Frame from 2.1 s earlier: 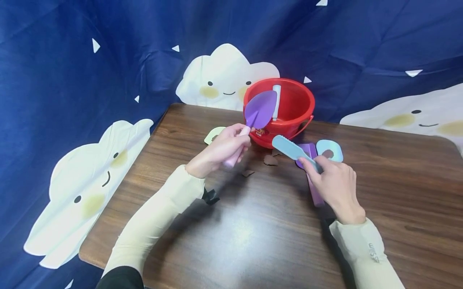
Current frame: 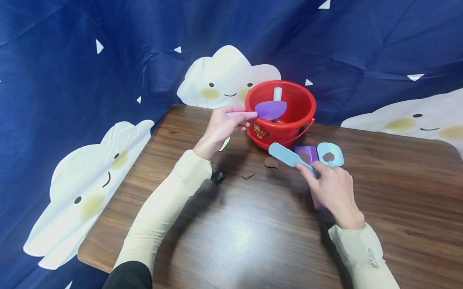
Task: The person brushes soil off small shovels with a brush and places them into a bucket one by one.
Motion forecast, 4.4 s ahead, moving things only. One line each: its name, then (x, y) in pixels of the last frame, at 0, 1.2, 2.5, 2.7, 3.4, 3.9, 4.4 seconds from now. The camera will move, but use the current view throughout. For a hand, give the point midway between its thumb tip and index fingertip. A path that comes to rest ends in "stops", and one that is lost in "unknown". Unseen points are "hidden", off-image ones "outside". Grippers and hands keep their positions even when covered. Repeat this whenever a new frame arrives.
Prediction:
light blue brush: (295, 161) (296, 162) (298, 165) (298, 165) (294, 165) (288, 166) (283, 168)
pale green shovel with wooden handle: (224, 145) (213, 147) (213, 147) (214, 148) (225, 159) (237, 165) (251, 174)
left hand: (255, 111) (214, 154) (219, 160) (221, 160) (235, 170) (247, 175) (260, 187)
right hand: (311, 172) (313, 175) (313, 176) (313, 176) (310, 177) (306, 177) (300, 178)

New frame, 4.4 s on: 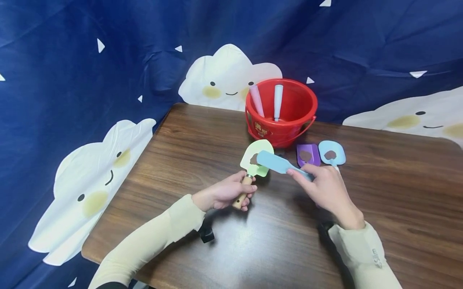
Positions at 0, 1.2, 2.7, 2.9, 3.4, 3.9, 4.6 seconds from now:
light blue brush: (284, 166) (284, 173) (294, 162) (294, 161) (298, 153) (290, 164) (288, 156)
pale green shovel with wooden handle: (252, 172) (263, 179) (272, 171) stops
left hand: (261, 185) (272, 195) (283, 187) (283, 187) (284, 184) (283, 187) (280, 185)
right hand: (301, 176) (301, 183) (312, 175) (313, 175) (313, 169) (310, 174) (305, 164)

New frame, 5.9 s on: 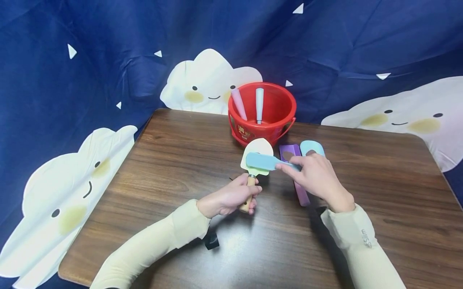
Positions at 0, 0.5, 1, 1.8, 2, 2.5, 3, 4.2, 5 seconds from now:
light blue brush: (272, 163) (273, 157) (280, 150) (276, 157) (277, 155) (282, 150) (283, 149) (274, 153) (275, 165)
pale green shovel with wooden handle: (253, 173) (253, 172) (256, 176) (255, 170) (256, 170) (256, 170) (255, 170) (243, 178) (244, 186)
left hand: (265, 186) (265, 187) (267, 191) (268, 185) (268, 187) (270, 187) (267, 185) (254, 193) (251, 202)
right hand: (291, 171) (291, 165) (298, 163) (295, 166) (296, 166) (303, 164) (302, 164) (292, 165) (294, 173)

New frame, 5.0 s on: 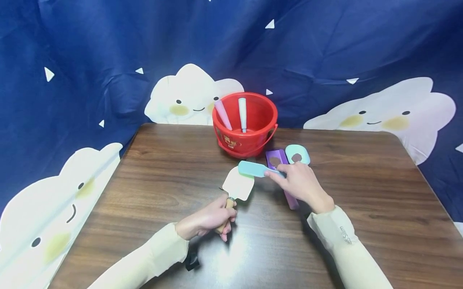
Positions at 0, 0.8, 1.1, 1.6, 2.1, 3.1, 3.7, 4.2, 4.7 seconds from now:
light blue brush: (262, 171) (269, 164) (274, 161) (278, 159) (277, 161) (285, 158) (290, 155) (294, 153) (297, 154)
pale green shovel with wooden handle: (234, 195) (225, 191) (225, 180) (221, 145) (231, 125) (237, 127) stops
square purple shovel with pink handle: (279, 166) (279, 166) (279, 166) (279, 166) (279, 166) (279, 166) (279, 166) (279, 166) (282, 176)
left hand: (241, 210) (230, 206) (226, 194) (217, 155) (232, 133) (228, 126) (239, 155) (276, 190) (297, 194)
right hand: (280, 177) (287, 173) (295, 170) (295, 168) (298, 170) (304, 169) (309, 167) (312, 165) (315, 166)

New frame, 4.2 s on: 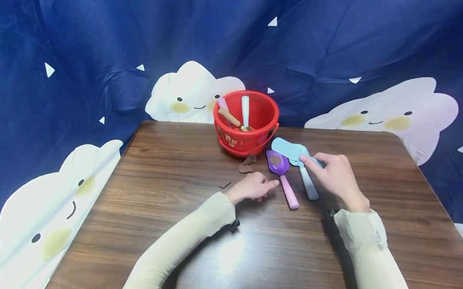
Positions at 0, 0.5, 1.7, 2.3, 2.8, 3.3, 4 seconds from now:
light blue brush: (295, 153) (298, 153) (298, 156) (299, 154) (292, 159) (279, 169) (274, 169)
square purple shovel with pink handle: (282, 175) (282, 174) (276, 174) (273, 172) (264, 176) (260, 178) (259, 179)
left hand: (277, 189) (297, 193) (284, 194) (280, 194) (270, 196) (267, 199) (265, 200)
right hand: (313, 165) (316, 166) (317, 168) (318, 167) (313, 169) (301, 177) (294, 176)

